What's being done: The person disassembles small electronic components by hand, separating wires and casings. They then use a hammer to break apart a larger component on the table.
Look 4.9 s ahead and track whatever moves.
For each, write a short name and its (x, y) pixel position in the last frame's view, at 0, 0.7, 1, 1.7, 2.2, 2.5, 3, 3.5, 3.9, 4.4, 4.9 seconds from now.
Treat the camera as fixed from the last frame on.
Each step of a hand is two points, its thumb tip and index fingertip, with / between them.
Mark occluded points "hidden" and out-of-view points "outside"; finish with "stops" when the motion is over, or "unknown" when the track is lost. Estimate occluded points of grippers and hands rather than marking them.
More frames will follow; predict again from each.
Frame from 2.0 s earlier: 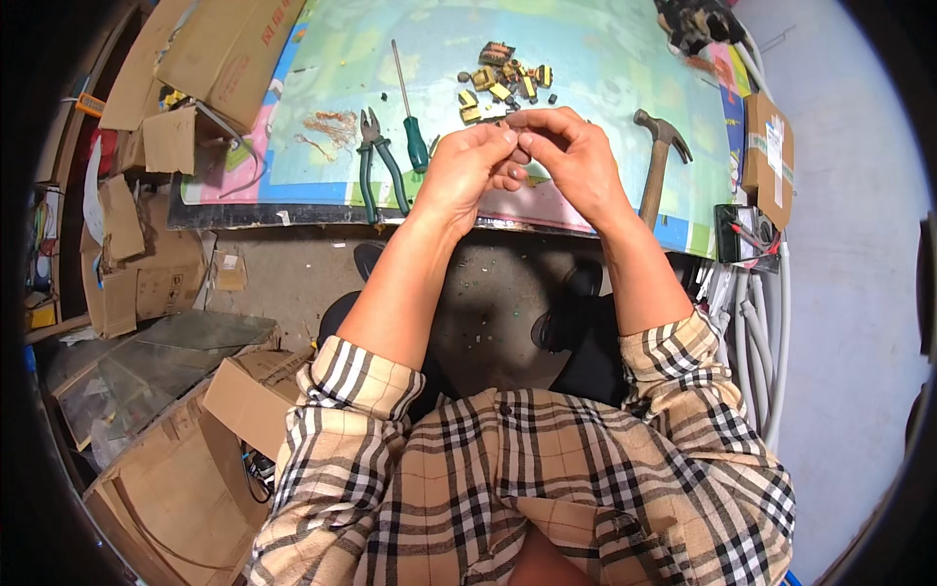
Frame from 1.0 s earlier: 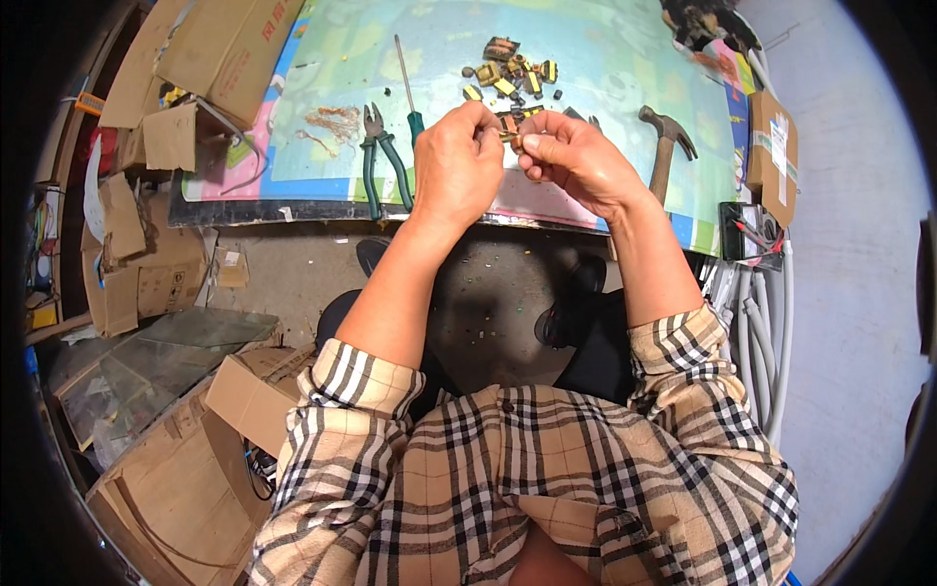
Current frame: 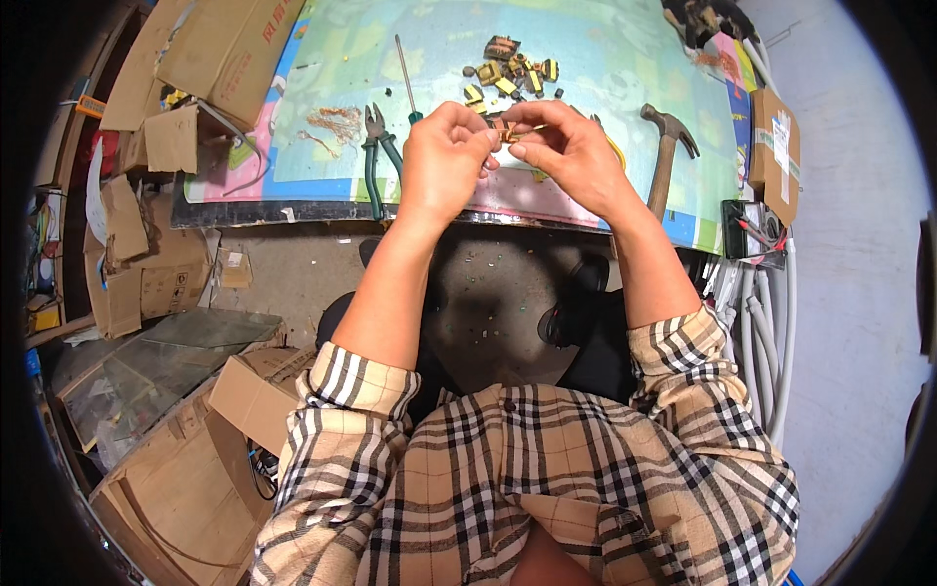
small yellow-taped coil bobbin: (508, 136) (517, 131) (516, 137) (524, 128) (526, 126) (517, 130) (522, 132) (527, 133) (519, 135) (492, 144) (476, 156)
left hand: (495, 133)/(488, 134) (497, 127)/(489, 131) (493, 127)/(484, 131) (485, 120)/(474, 126) (491, 123)/(473, 101) (519, 142)/(509, 132) (518, 141)/(510, 136) (529, 151)/(514, 131) (517, 144)/(509, 143) (492, 149)/(485, 146) (480, 164)/(472, 166)
right hand: (517, 147)/(514, 126) (526, 124)/(516, 124) (523, 128)/(516, 133) (531, 122)/(524, 124) (533, 120)/(519, 119) (527, 123)/(520, 121) (533, 128)/(529, 125) (539, 122)/(532, 118) (531, 130)/(526, 129) (596, 97)/(594, 94) (633, 95)/(631, 94)

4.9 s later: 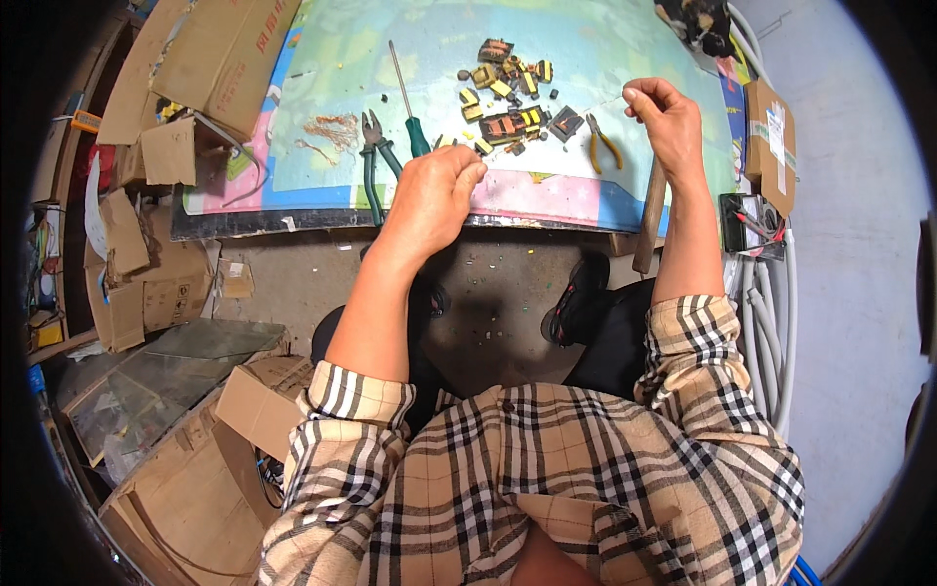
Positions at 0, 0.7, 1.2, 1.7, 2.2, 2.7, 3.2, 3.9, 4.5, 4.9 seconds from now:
small yellow-taped coil bobbin: (477, 158) (467, 163) (495, 152) (536, 139) (534, 147) (522, 149) (532, 149) (562, 165) (546, 169) (526, 146)
thin copper wire strand: (553, 125) (553, 126) (522, 136) (509, 139) (506, 138) (514, 146) (512, 147) (513, 158) (517, 150) (518, 137)
left hand: (481, 166)/(473, 168) (469, 167)/(464, 180) (502, 151)/(506, 179) (461, 112)/(503, 156) (476, 138)/(476, 136) (513, 155)/(507, 147) (503, 153)/(501, 151) (555, 167)/(548, 164) (532, 147)/(537, 147) (512, 137)/(521, 142)
right hand: (630, 93)/(627, 92) (641, 93)/(639, 92) (570, 104)/(552, 99) (539, 133)/(536, 152) (541, 143)/(533, 140) (534, 151)/(527, 151) (541, 151)/(527, 148) (545, 102)/(532, 104) (543, 109)/(534, 111) (531, 130)/(533, 136)

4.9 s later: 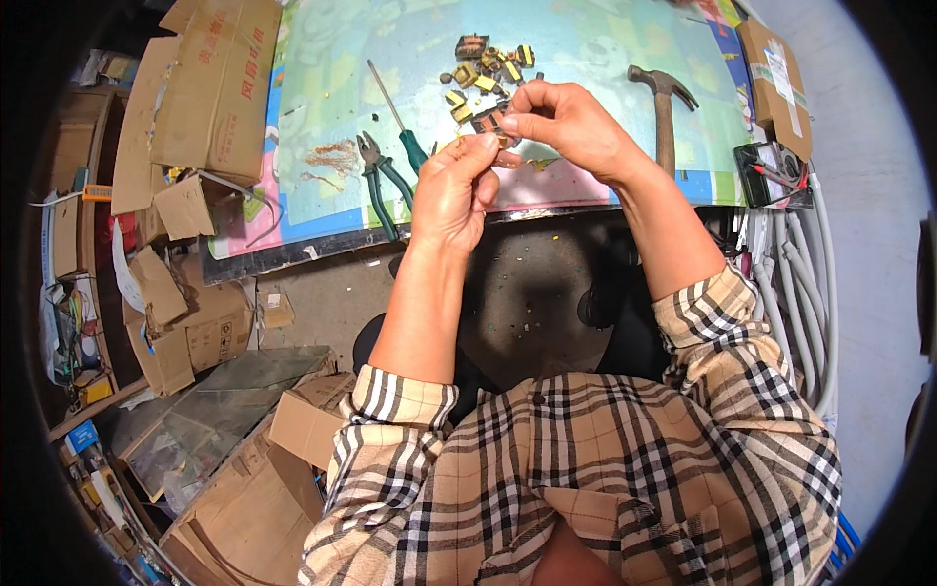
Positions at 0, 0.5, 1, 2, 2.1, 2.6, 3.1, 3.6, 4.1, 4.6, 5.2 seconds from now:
small yellow-taped coil bobbin: (505, 142) (494, 135) (495, 126) (482, 125) (484, 127) (488, 128) (489, 129) (490, 130) (494, 134) (495, 141) (506, 131)
thin copper wire strand: (495, 135) (472, 144) (473, 136) (492, 116) (494, 118) (479, 126) (464, 134) (449, 142) hidden hidden (487, 134)
left hand: (489, 136)/(501, 138) (485, 129)/(493, 139) (495, 133)/(493, 125) (483, 116)/(484, 138) (483, 120)/(486, 141) (472, 123)/(483, 137) (479, 119)/(484, 140) (481, 116)/(482, 136) (462, 116)/(466, 137) (461, 121)/(463, 143) (476, 134)/(474, 155)
right hand: (506, 125)/(511, 130) (508, 120)/(513, 125) (530, 97)/(531, 109) (511, 114)/(512, 123) (511, 114)/(512, 123) (501, 130)/(491, 122) (499, 128)/(493, 124) (493, 138)/(490, 126) (497, 144)/(487, 137) (498, 140)/(500, 139) (509, 126)/(513, 127)

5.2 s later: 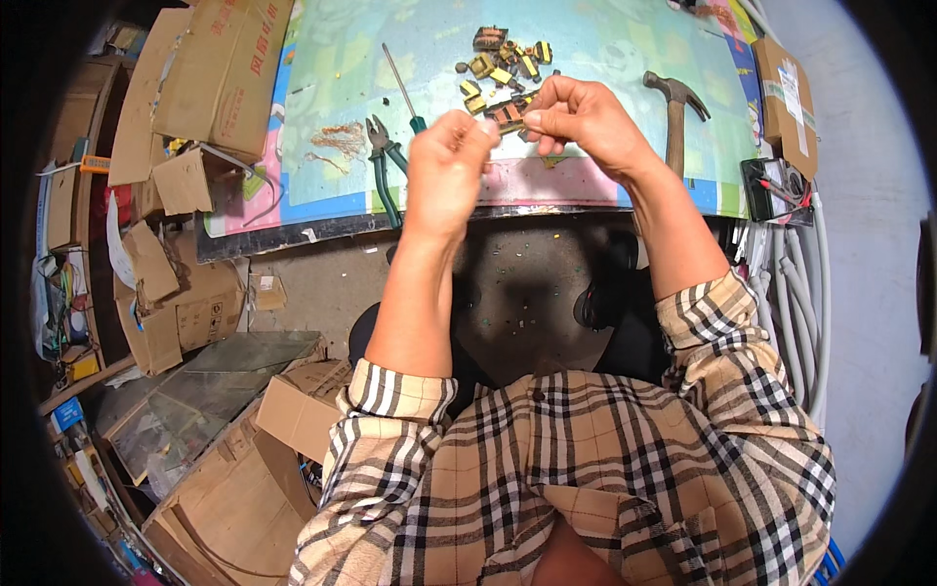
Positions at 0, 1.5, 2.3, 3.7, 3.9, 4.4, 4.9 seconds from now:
small yellow-taped coil bobbin: (524, 123) (530, 128) (536, 123) (511, 135) (520, 134) (502, 129) (501, 130)
left hand: (495, 124)/(491, 144) (515, 127)/(517, 115) (523, 144)/(525, 144) (501, 142)/(498, 123) (510, 143)/(505, 131) (497, 133)/(491, 128) (497, 130)/(492, 126)
right hand: (528, 118)/(531, 120) (542, 118)/(543, 122) (544, 110)/(550, 115) (533, 127)/(526, 126) (533, 125)/(526, 116) (520, 131)/(523, 125) (517, 138)/(528, 140)

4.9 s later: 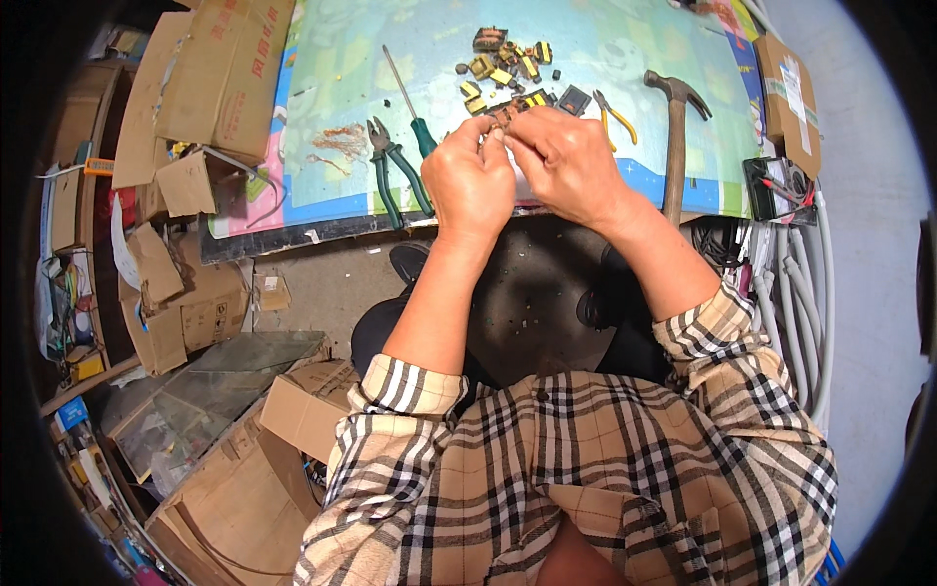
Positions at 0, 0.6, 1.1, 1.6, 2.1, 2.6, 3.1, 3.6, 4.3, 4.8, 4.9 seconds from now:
small yellow-taped coil bobbin: (498, 132) (495, 127) (506, 127) (487, 127) (506, 138) (507, 135) (506, 142) (493, 140) (513, 147) stops
left hand: (494, 132)/(489, 127) (492, 130)/(489, 119) (495, 135)/(500, 123) (484, 128)/(488, 124) (498, 145)/(501, 142) (498, 143)/(497, 138) (497, 144)/(497, 142) (484, 141)/(483, 138) (504, 150)/(502, 147) (508, 150)/(512, 150) (508, 149)/(512, 149)
right hand: (513, 140)/(525, 142) (538, 119)/(536, 112) (526, 133)/(526, 124) (528, 139)/(533, 133) (547, 108)/(551, 104) (524, 140)/(527, 134) (533, 129)/(538, 130) (543, 128)/(545, 129) (535, 151)/(531, 145) (535, 133)/(540, 130) (534, 133)/(538, 130)

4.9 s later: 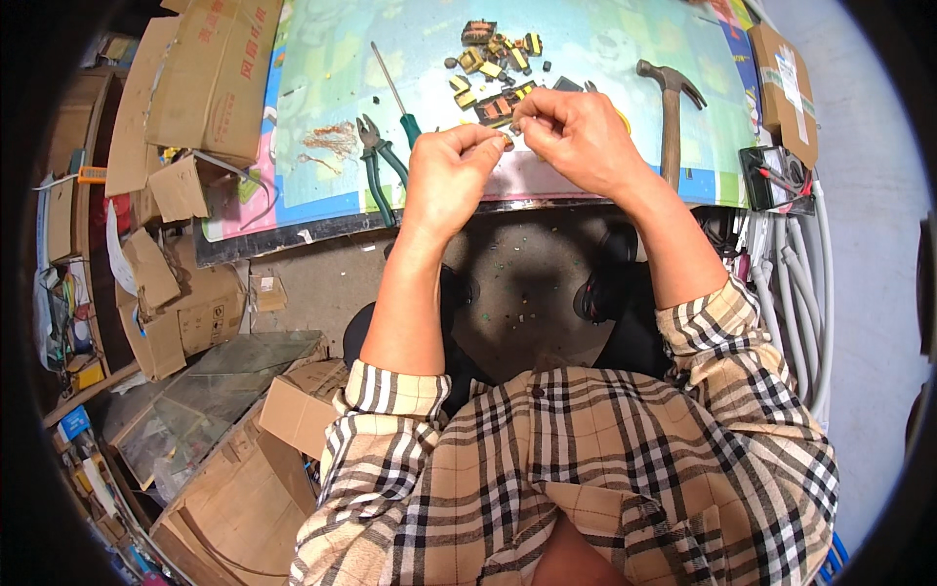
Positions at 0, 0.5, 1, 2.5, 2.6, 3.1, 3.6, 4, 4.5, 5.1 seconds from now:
left hand: (498, 141)/(502, 141) (487, 142)/(488, 139) (498, 147)/(498, 147) (495, 133)/(492, 125) (494, 132)/(490, 125) (498, 141)/(504, 140) (492, 141)/(501, 146) (497, 142)/(498, 142) (497, 135)/(499, 137) (500, 142)/(499, 148)
right hand: (525, 124)/(529, 120) (530, 142)/(529, 136) (534, 121)/(531, 115) (525, 124)/(526, 120) (524, 124)/(527, 121) (538, 113)/(540, 109) (563, 104)/(561, 101) (550, 113)/(547, 110) (523, 132)/(519, 128) (537, 115)/(531, 110)

